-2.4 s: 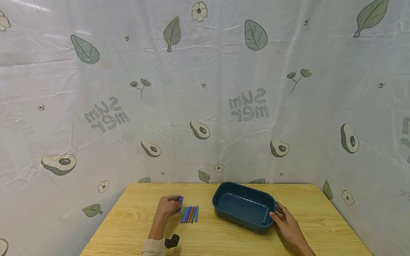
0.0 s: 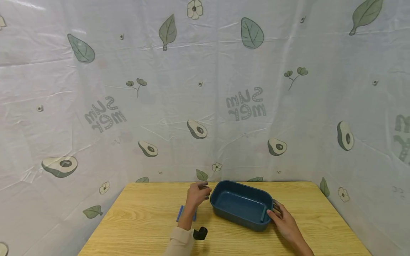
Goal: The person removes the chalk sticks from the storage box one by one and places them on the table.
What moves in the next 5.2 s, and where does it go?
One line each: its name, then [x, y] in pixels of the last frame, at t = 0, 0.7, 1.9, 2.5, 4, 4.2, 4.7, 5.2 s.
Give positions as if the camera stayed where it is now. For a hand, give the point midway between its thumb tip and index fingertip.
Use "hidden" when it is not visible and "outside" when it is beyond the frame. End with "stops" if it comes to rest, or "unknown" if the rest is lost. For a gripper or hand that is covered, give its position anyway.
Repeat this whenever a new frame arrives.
teal green chalk stick: [263, 214] [263, 214] hidden hidden [235, 192] [224, 192] [202, 193] [188, 196]
left hand: [213, 186] [244, 189] [268, 209] [268, 211] [239, 191] [228, 190] [205, 191] [191, 193]

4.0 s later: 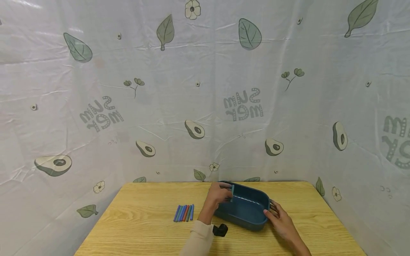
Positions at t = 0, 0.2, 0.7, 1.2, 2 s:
teal green chalk stick: [233, 192] [221, 191] [199, 193] [185, 196] [175, 210]
left hand: [236, 191] [225, 189] [202, 191] [188, 193] [178, 206]

